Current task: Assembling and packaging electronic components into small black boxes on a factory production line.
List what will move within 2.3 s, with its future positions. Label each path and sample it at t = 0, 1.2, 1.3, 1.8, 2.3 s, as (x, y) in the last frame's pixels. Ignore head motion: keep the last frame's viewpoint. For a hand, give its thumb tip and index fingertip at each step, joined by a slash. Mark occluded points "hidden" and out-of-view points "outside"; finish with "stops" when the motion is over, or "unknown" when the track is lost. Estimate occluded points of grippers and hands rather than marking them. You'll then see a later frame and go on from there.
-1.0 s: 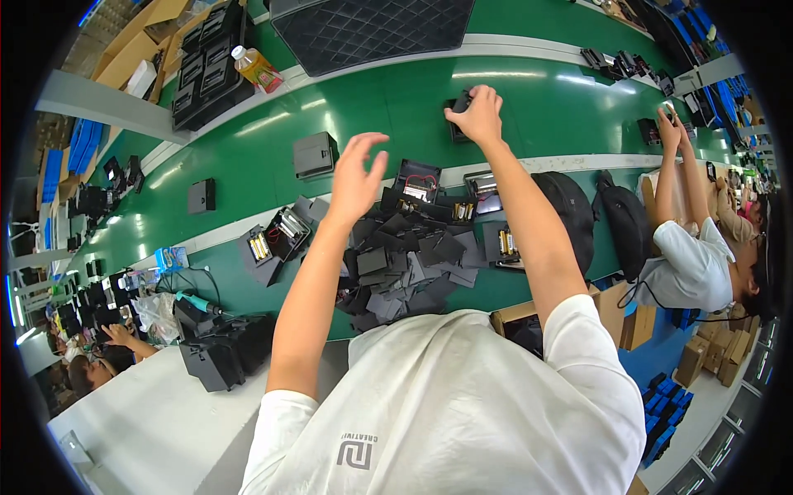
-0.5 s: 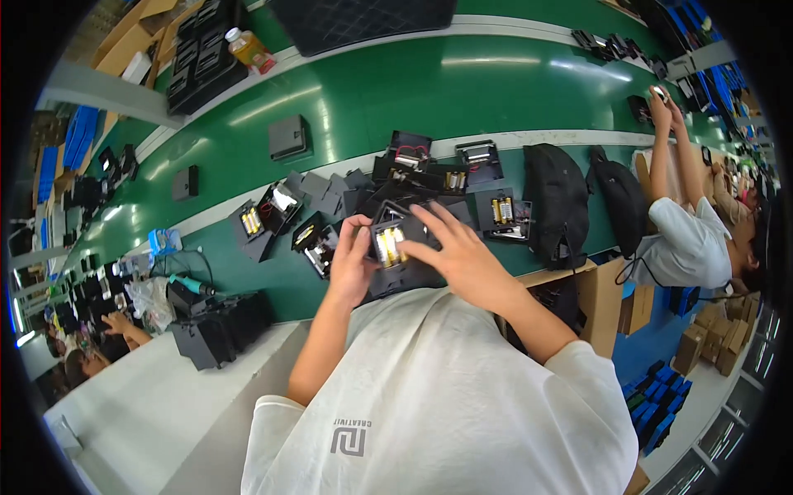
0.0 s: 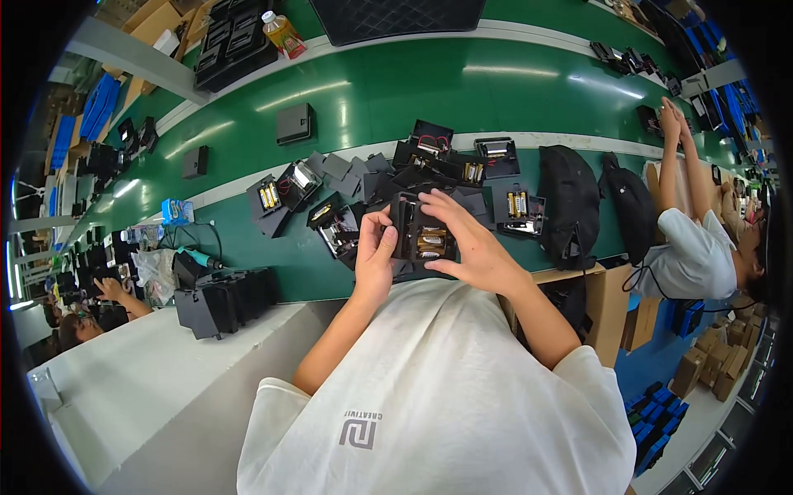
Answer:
small black box with batteries: (424, 231) (427, 253) (423, 257) (411, 228) (418, 227)
left hand: (395, 230)/(388, 227) (406, 251)/(391, 252) (403, 253)/(389, 254) (384, 236)/(377, 233) (393, 235)/(386, 229)
right hand: (436, 258)/(429, 206) (426, 260)/(435, 217) (427, 257)/(437, 219) (462, 221)/(462, 190) (447, 255)/(459, 222)

